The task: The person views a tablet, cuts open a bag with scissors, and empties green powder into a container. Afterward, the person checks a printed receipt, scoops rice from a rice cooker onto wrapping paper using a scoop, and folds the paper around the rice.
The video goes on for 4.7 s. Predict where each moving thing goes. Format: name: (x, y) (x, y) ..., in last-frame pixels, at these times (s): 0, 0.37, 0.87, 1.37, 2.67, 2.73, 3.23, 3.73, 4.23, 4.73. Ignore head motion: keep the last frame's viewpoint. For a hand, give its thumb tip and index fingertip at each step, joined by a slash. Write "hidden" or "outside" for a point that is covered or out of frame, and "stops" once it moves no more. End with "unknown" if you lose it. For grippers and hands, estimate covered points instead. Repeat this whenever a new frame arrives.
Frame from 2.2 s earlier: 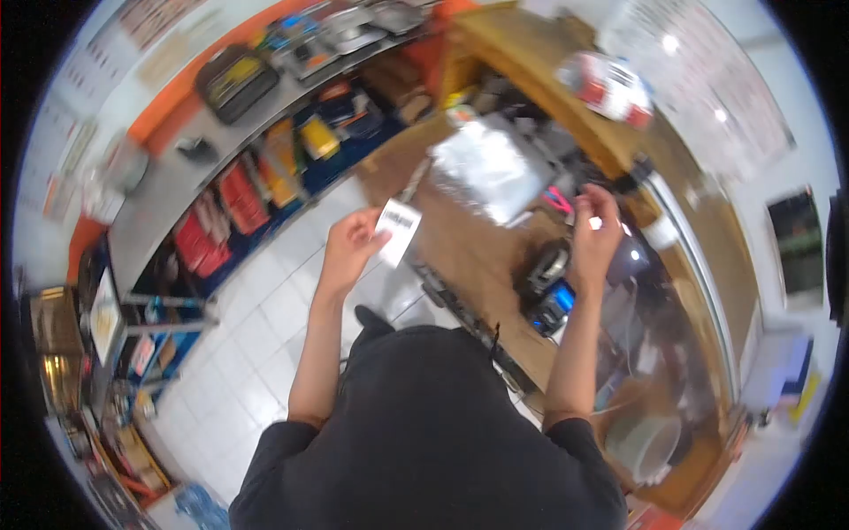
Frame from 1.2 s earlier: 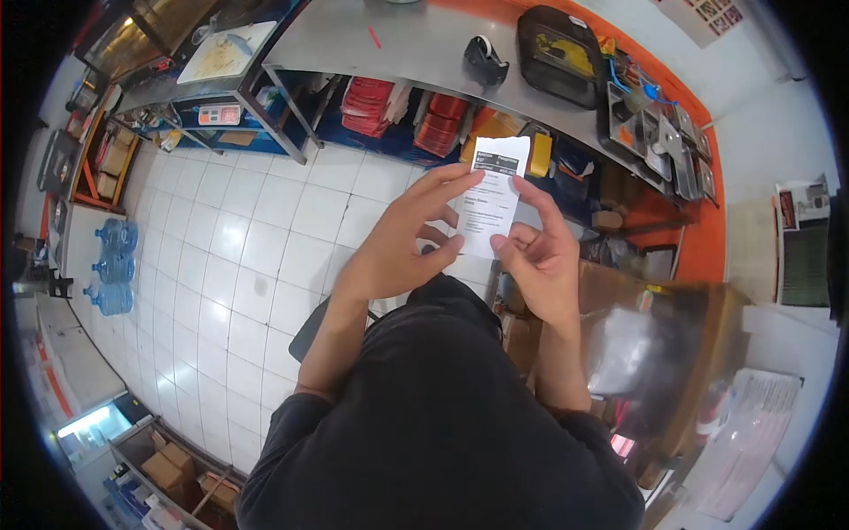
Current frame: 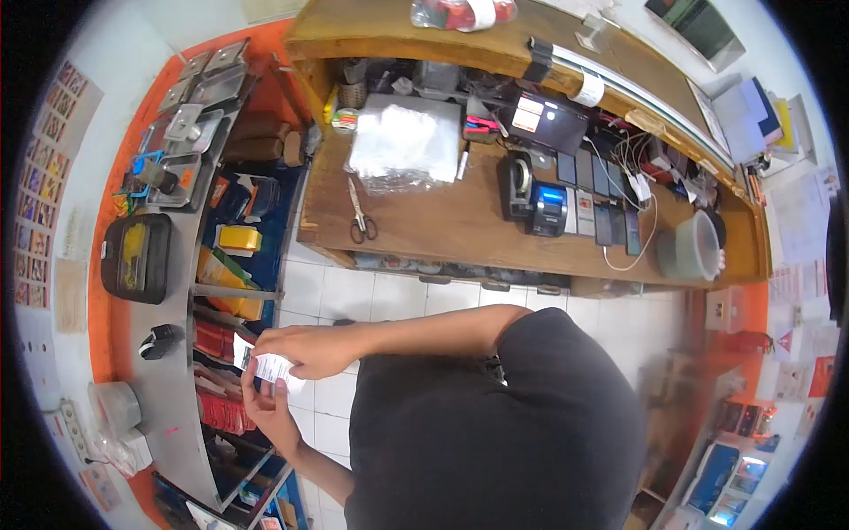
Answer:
white printed receipt: (269, 366) (268, 327) (147, 304) (185, 490) hidden hidden hidden hidden hidden hidden
left hand: (282, 381)/(254, 359) (318, 384)/(285, 351) (270, 419)/(248, 410) (449, 415)/(451, 411) outside outside outside outside outside outside
right hand: (297, 367)/(255, 356) (301, 331)/(258, 309) (165, 307)/(132, 283) (181, 484)/(178, 491) unknown

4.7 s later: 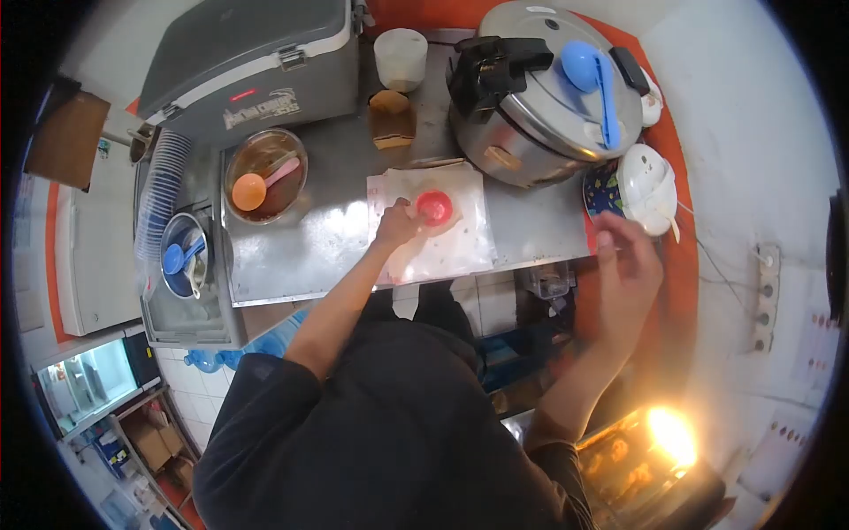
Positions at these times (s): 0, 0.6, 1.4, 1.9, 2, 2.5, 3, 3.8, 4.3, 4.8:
small red cup in clear plastic: (434, 208) (353, 193) stops
blue plastic rice scoop: (589, 77) (605, 70) (628, 211) (619, 88) (605, 81) (569, 95) (508, 70) (537, 125) stops
silver rice cooker lid: (561, 79) (561, 79) (668, 19) (700, 65) (700, 65) (689, 58) stops
portion of white rice: hidden hidden (545, 95) (545, 95) (545, 95) (545, 95) hidden hidden (548, 129) (531, 131)
left hand: (417, 215)/(406, 207) (369, 173)/(344, 170) outside (696, 39)/(696, 27) (700, 40)/(698, 28) (482, 43)/(465, 27) (467, 47)/(463, 47) stops
right hand: (603, 232)/(603, 218) (616, 87)/(623, 73) (654, 225)/(645, 216) (640, 110)/(644, 92) (623, 101)/(628, 86) (567, 102)/(569, 110) (528, 78)/(524, 77) (549, 107)/(529, 101) (552, 115)/(534, 103) (562, 119)/(548, 104)

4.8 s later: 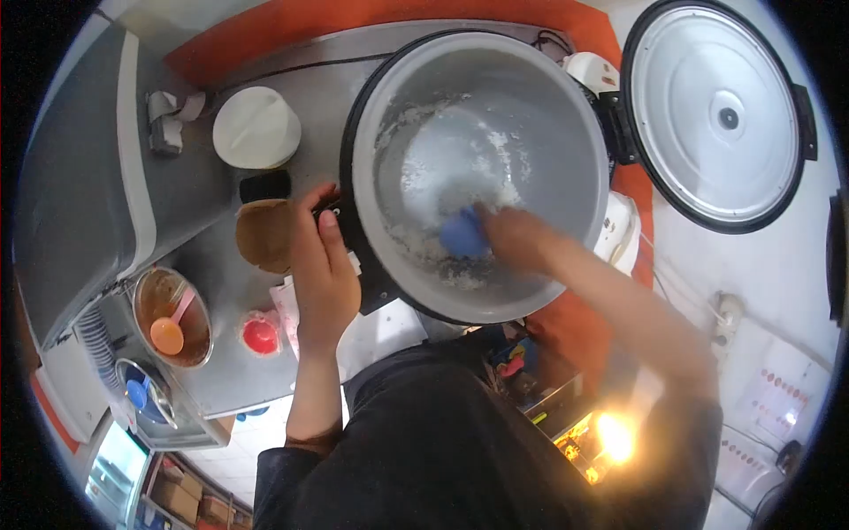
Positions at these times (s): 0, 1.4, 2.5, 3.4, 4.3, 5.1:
blue plastic rice scoop: (464, 233) (395, 206) (441, 219) (430, 240) (455, 232) (431, 136)
portion of white rice: (458, 205) hidden (418, 240) hidden (433, 252) (408, 174)
right hand: (503, 225)/(482, 192) (409, 213)/(410, 232) (471, 217)/(469, 224) (459, 243)/(460, 249) (487, 226)/(475, 237) (451, 142)/(448, 132)

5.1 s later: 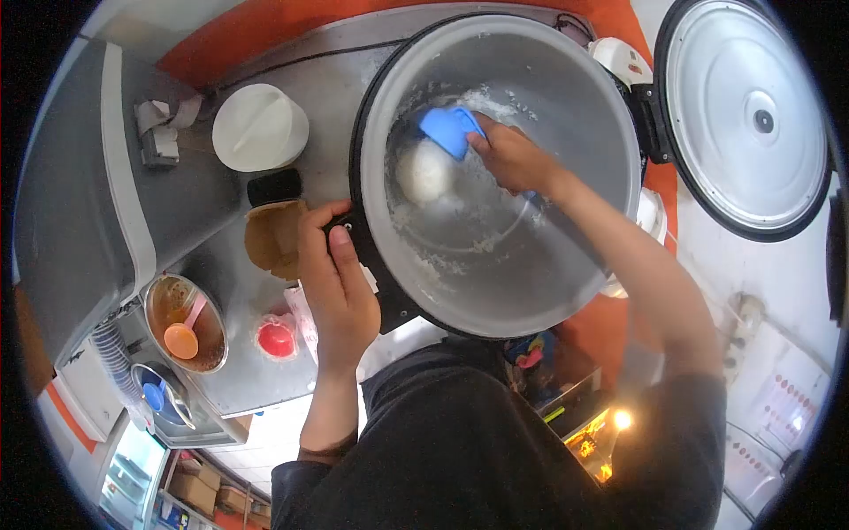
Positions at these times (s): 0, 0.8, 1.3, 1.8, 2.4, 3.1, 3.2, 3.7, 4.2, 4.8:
blue plastic rice scoop: (451, 131) (465, 245) (504, 229) (432, 240) (545, 228) (374, 335) (373, 337) (468, 339) (477, 318) (470, 325)
portion of white rice: (426, 172) (449, 265) (492, 252) (498, 234) (511, 199) (413, 283) (404, 291) (373, 317) stops
white wrapping paper sheet: (398, 344) (398, 344) (398, 344) (398, 344) (398, 344) (398, 344) (398, 344) (398, 344) (398, 344) (381, 336)
left hand: (340, 231)/(346, 209) (344, 226)/(349, 204) (342, 227)/(348, 209) (348, 226)/(352, 206) (324, 333)/(315, 306) (368, 393)/(360, 379) (368, 393)/(362, 378) (374, 393)/(371, 385) (422, 379)/(416, 371) (413, 383)/(405, 371)
right hand: (474, 139)/(469, 127) (501, 247)/(502, 244) (519, 226)/(517, 216) (455, 255)/(465, 245) (565, 252)/(537, 261) (395, 349)/(381, 332) (397, 352)/(385, 335) (482, 358)/(475, 346) (463, 343)/(452, 330) (447, 350)/(436, 344)

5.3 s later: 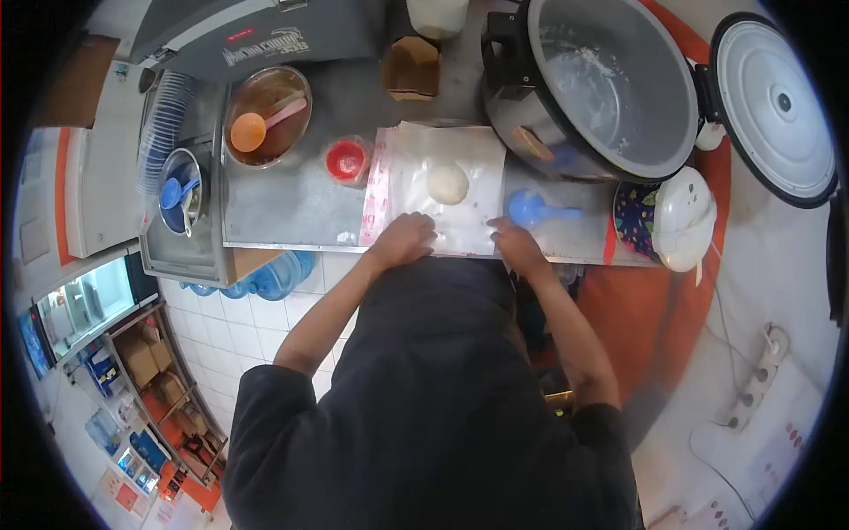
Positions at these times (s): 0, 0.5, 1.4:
white wrapping paper sheet: (446, 189) (446, 170) (437, 164)
left hand: (429, 251)/(433, 237) (414, 215)/(416, 208) (396, 194)/(383, 183)
right hand: (499, 240)/(496, 238) (501, 182)/(497, 177) (448, 202)/(438, 174)

